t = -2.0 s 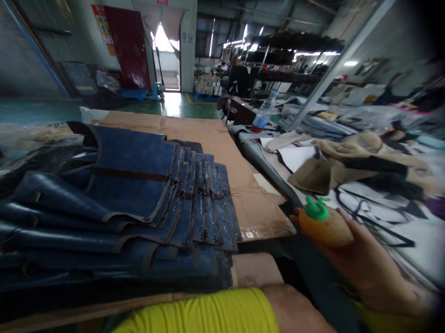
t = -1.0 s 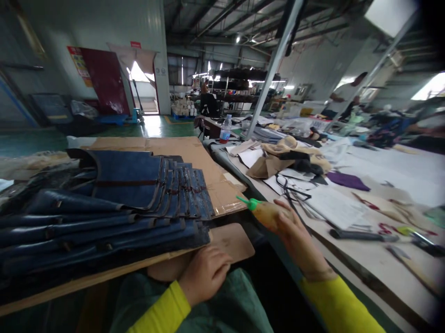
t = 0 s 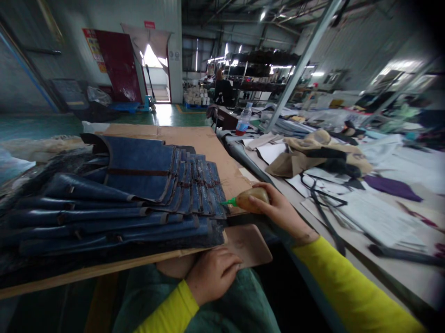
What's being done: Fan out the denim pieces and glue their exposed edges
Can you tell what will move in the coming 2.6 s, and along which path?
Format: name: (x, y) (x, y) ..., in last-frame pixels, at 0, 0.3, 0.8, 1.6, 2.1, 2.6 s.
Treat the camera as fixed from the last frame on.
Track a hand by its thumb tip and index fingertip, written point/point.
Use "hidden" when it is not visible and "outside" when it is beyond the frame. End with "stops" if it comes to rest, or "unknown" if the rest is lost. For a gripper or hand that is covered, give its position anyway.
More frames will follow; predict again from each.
glue squeeze bottle with green nozzle: (251, 199) (243, 188) (268, 216) outside hidden hidden
left hand: (238, 268)/(244, 268) (236, 266)/(244, 266) (236, 265)/(244, 268) (237, 267)/(245, 267) (237, 269)/(244, 270) (205, 289)/(213, 285)
right hand: (250, 197)/(253, 188) (243, 185)/(246, 179) (269, 204)/(264, 201) outside unknown

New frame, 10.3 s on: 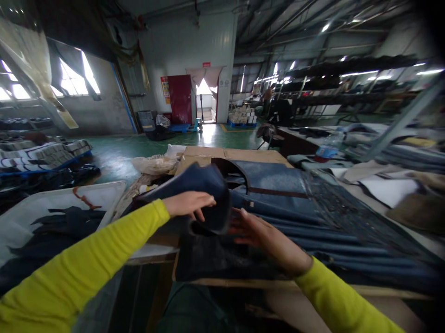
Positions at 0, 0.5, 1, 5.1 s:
bunch of blue denim pieces with brown stripe: (195, 190) (199, 211) (196, 176) (267, 189)
left hand: (206, 197)/(208, 202) (179, 210)/(177, 208) (191, 181)/(192, 182) (154, 170)/(150, 171)
right hand: (244, 220)/(230, 215) (225, 236)/(221, 210) (240, 159)/(222, 143) (278, 198)/(267, 188)

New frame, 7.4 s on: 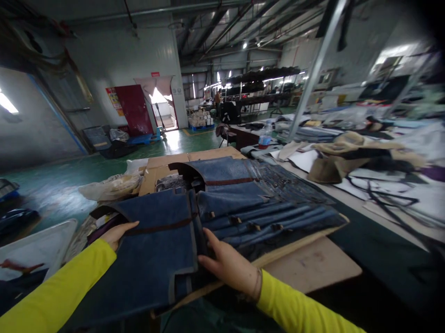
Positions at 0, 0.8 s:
bunch of blue denim pieces with brown stripe: (154, 240) (137, 220)
right hand: (200, 259)/(201, 230) (182, 234)/(170, 213)

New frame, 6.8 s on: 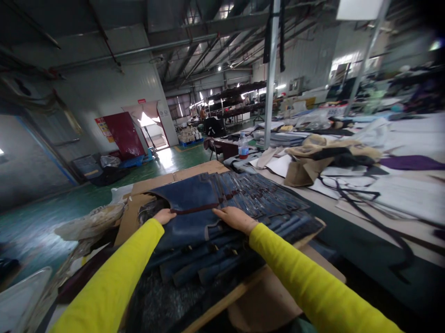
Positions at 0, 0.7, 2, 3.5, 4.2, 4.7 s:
left hand: (178, 211)/(175, 211) (181, 215)/(177, 215) (174, 210)/(173, 201) (201, 224)/(198, 224) (200, 233)/(203, 228) (206, 224)/(205, 225)
right hand: (220, 214)/(216, 212) (231, 200)/(234, 204) unknown

